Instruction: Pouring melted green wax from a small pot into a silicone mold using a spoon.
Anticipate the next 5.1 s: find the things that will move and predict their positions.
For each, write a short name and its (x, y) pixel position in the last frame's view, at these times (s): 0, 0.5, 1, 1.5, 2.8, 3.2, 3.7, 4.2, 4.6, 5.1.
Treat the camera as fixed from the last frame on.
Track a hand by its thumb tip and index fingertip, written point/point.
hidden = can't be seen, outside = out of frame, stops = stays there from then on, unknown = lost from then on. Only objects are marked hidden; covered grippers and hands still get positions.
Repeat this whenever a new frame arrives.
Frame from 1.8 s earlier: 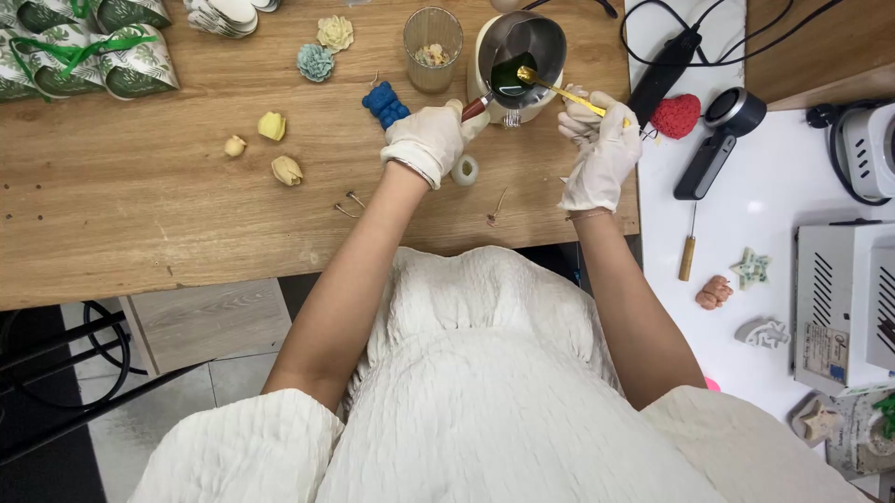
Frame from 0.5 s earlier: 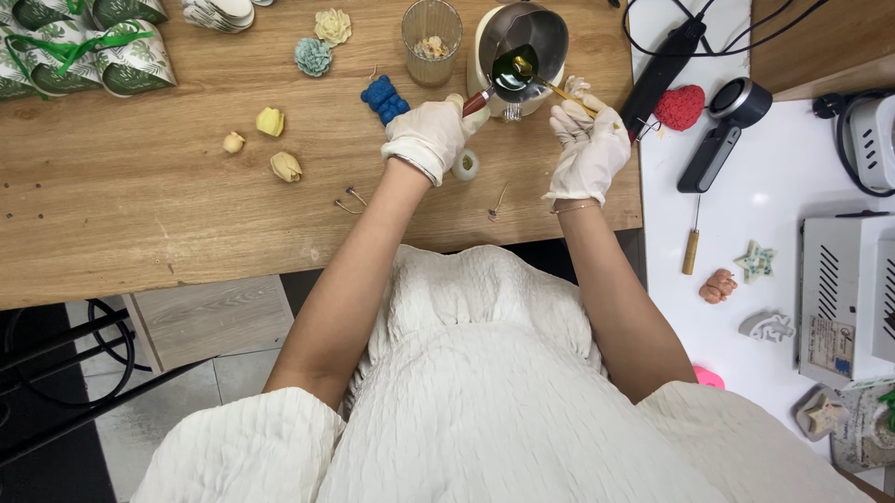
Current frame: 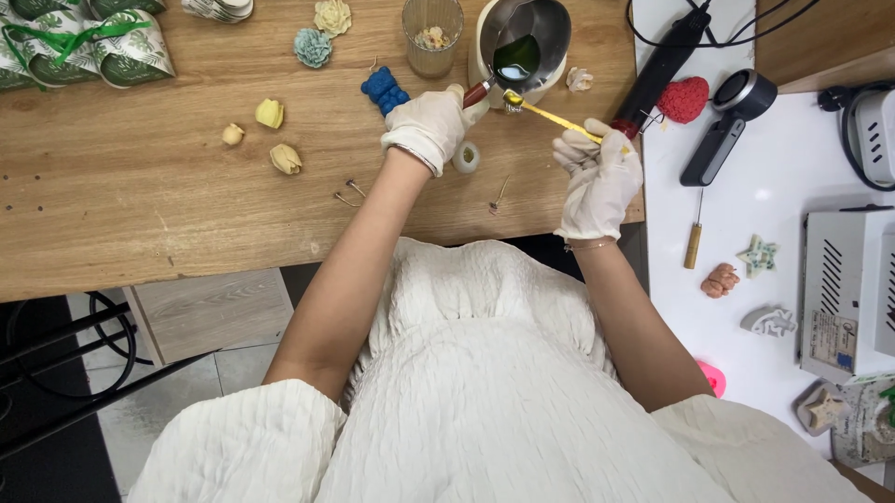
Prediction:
small gold spoon: (557, 119) (520, 160) (485, 173) (586, 96) (565, 95) (567, 116) (522, 159) (494, 164) (505, 161) (570, 84)
left hand: (488, 105)/(458, 109) (488, 106)/(458, 108) (488, 104)/(459, 106) (488, 105)/(458, 110) (487, 105)/(457, 109) (475, 106)/(454, 102) (470, 104)/(455, 102) (470, 105)/(455, 103) (487, 98)/(450, 99) (488, 99)/(452, 109)
right hand: (620, 132)/(594, 125) (559, 155)/(541, 155) (497, 203)/(484, 179) (639, 107)/(616, 99) (620, 105)/(596, 95) (625, 124)/(600, 119) (575, 157)/(551, 155) (510, 177)/(506, 163) (531, 178)/(524, 163) (622, 91)/(600, 84)

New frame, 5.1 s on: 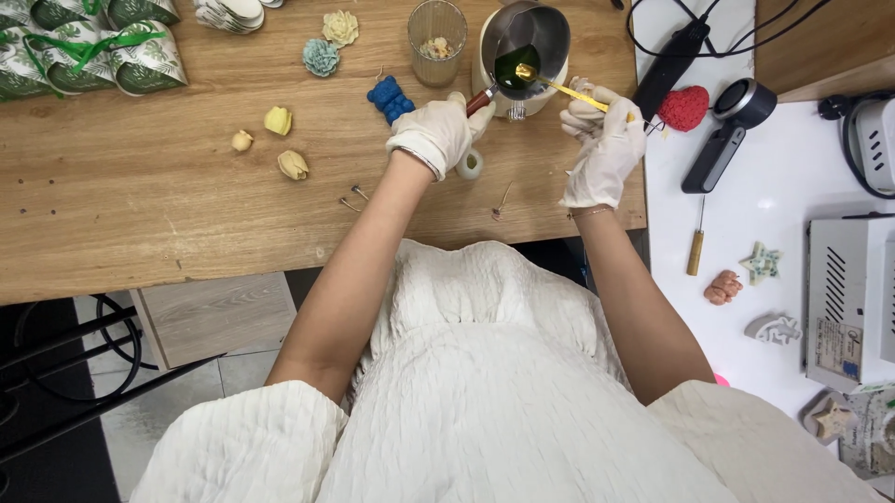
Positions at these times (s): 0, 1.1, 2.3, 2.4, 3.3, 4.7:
small gold spoon: (572, 92) (567, 105) (486, 176) (487, 178) (564, 93) (534, 163)
left hand: (492, 107)/(457, 117) (491, 108)/(456, 119) (476, 118)/(459, 112) stops
right hand: (623, 98)/(602, 92) (623, 113)/(599, 106) (497, 205)/(487, 184) (503, 210)/(485, 186) (613, 100)/(591, 93) (584, 164)/(560, 160)

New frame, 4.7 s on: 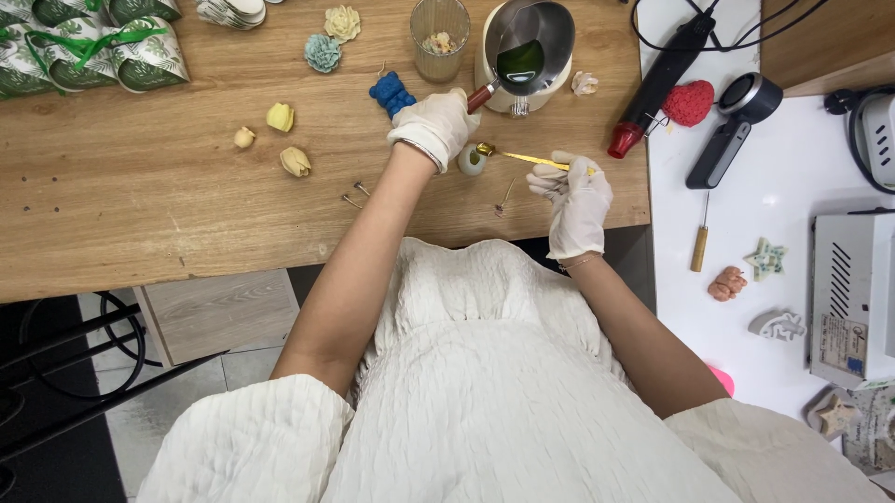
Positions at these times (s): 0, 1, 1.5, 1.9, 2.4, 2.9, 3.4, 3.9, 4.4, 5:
small gold spoon: (534, 159) (501, 166) (578, 92) (564, 93) (571, 98) (550, 142) (524, 163) (487, 174) (586, 105) (572, 85)
right hand: (585, 159)/(561, 156) (518, 190)/(511, 175) (628, 98)/(605, 94) (610, 97)/(590, 90) (623, 104)/(600, 98) (609, 145)/(582, 142) (565, 159)/(547, 159) (504, 207)/(486, 183) (645, 113)/(620, 104) (620, 86)/(597, 80)

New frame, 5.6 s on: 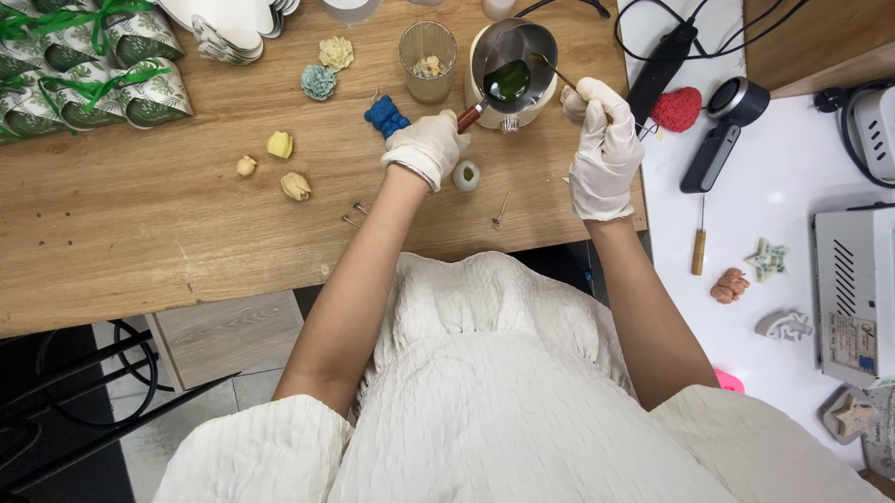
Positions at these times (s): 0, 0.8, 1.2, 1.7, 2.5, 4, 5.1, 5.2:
small gold spoon: (566, 81) (556, 99) (559, 102) (553, 129) (498, 179) (558, 103) (507, 176) (498, 180)
right hand: (587, 105)/(586, 86) (600, 98)/(579, 93) (610, 107)/(586, 99) (613, 135)/(587, 131) (516, 188)/(511, 178) (606, 107)/(581, 99) (536, 179)/(525, 174) (522, 189)/(515, 179)

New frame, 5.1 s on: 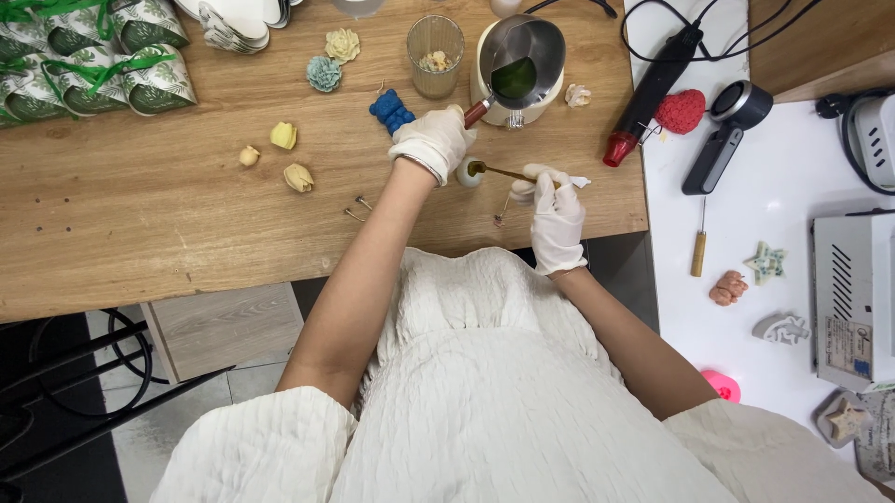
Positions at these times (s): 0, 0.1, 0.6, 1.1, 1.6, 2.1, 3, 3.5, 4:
small gold spoon: (512, 173) (503, 176) (494, 177) (571, 99) (558, 101) (571, 110) (507, 172) (524, 159) (565, 101)
right hand: (542, 176)/(530, 172) (527, 186)/(521, 176) (512, 201)/(506, 186) (616, 106)/(597, 99) (603, 102)/(583, 98) (619, 116)/(596, 111) (535, 176)/(524, 170) (553, 175)/(544, 159) (611, 102)/(590, 97)

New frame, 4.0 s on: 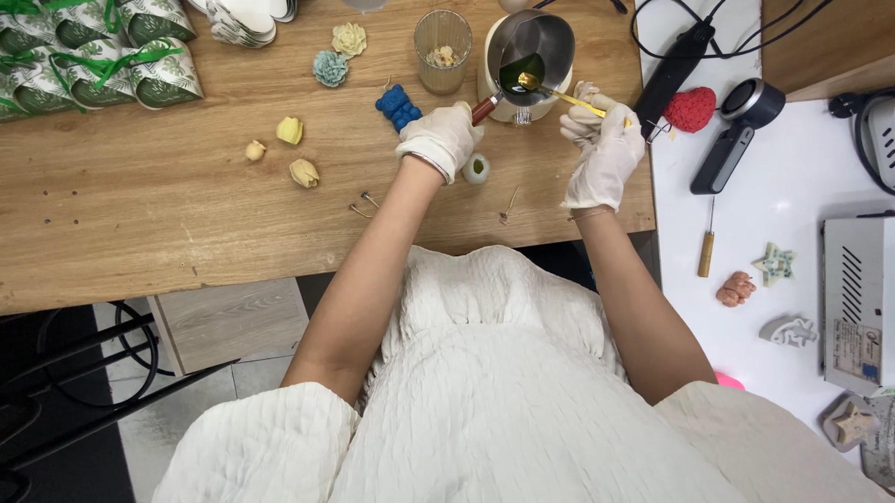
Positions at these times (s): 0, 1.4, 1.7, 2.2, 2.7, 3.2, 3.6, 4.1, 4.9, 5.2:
small gold spoon: (573, 101) (526, 170) (503, 176) (563, 137) (572, 102) (565, 103) (568, 114) (534, 167) (495, 179) (537, 148)
right hand: (620, 102)/(599, 96) (570, 166)/(549, 167) (528, 185)/(523, 173) (588, 154)/(582, 141) (616, 105)/(596, 100) (607, 106)/(589, 103) (623, 117)/(599, 113) (583, 163)/(559, 163) (508, 210)/(492, 186) (558, 160)/(550, 147)

